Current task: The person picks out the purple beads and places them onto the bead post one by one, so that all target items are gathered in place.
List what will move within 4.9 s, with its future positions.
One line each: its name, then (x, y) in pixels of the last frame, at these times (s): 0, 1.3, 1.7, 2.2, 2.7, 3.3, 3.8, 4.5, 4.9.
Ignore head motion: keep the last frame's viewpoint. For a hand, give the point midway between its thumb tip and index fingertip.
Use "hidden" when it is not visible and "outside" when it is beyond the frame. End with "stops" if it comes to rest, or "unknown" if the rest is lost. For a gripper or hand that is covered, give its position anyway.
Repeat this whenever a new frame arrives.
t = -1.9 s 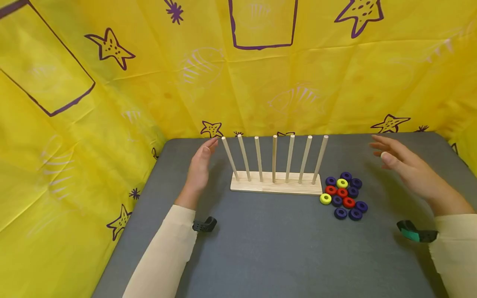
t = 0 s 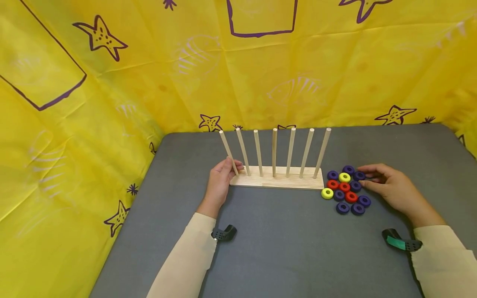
purple bead: (359, 175) (365, 168) (362, 166) (360, 161) (353, 155) (344, 137) (338, 126) (328, 128) (328, 131)
right hand: (359, 176) (365, 169) (361, 167) (358, 163) (351, 158) (343, 141) (335, 131) (327, 131) (326, 134)

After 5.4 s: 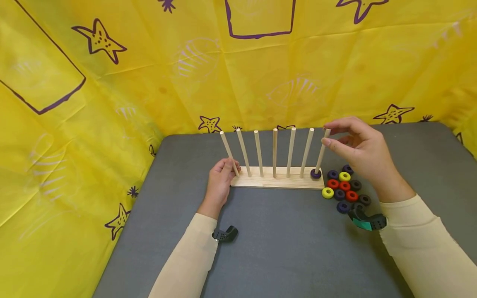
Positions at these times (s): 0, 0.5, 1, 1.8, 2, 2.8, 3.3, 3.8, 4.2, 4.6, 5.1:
purple bead: (348, 170) (348, 170) (348, 170) (348, 170) (348, 170) (348, 170) (348, 169) (349, 168) (351, 167) (351, 164) (353, 161)
right hand: (326, 135) (331, 135) (348, 133) (358, 142) (358, 145) (352, 157) (348, 165) (347, 168) (347, 166) (349, 163) (350, 160)

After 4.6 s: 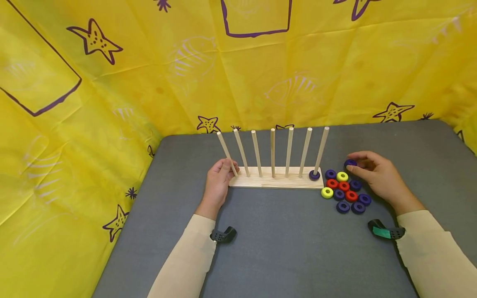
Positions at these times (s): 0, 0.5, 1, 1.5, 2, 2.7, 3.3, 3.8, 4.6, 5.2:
purple bead: (350, 164) (352, 161) (355, 156) (354, 154) (352, 153) (348, 152) (344, 146) (340, 134) (330, 126) (326, 131)
right hand: (348, 162) (350, 160) (352, 156) (352, 154) (350, 153) (346, 154) (341, 149) (337, 138) (327, 129) (324, 134)

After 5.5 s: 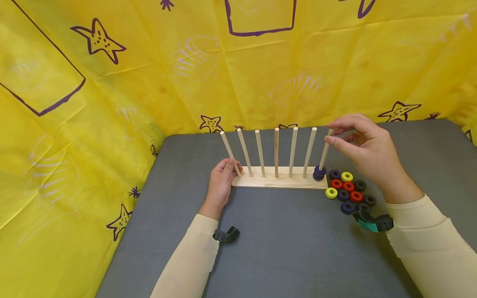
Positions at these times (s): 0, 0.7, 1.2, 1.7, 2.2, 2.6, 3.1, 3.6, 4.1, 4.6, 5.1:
purple bead: (360, 185) (360, 185) (360, 185) (360, 185) (360, 185) (360, 185) (360, 185) (361, 181) (364, 180) (362, 177) (364, 175)
right hand: (329, 134) (345, 129) (373, 127) (378, 140) (373, 152) (367, 160) (361, 173) stops

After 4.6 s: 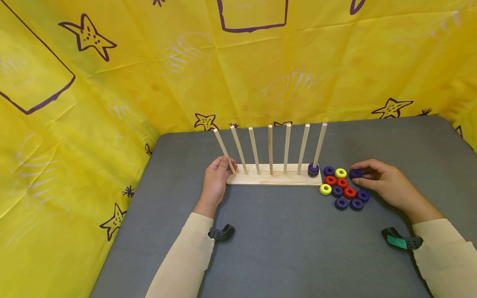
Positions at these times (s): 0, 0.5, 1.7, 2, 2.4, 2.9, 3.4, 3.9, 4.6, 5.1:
purple bead: (356, 174) (357, 172) (359, 166) (356, 164) (354, 164) (355, 162) (353, 161) (348, 156) (340, 133) (332, 122)
right hand: (352, 175) (354, 172) (357, 167) (353, 167) (351, 167) (353, 165) (350, 165) (347, 161) (339, 137) (332, 127)

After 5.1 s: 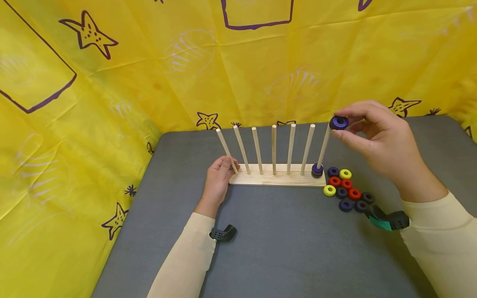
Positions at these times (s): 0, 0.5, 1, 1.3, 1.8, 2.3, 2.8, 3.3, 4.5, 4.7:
purple bead: (338, 123) (334, 120) (330, 126) (329, 129) (319, 164) stops
right hand: (338, 127) (333, 123) (328, 130) (329, 132) (329, 133) (334, 132) (353, 129) (353, 140) (332, 167) (331, 168)

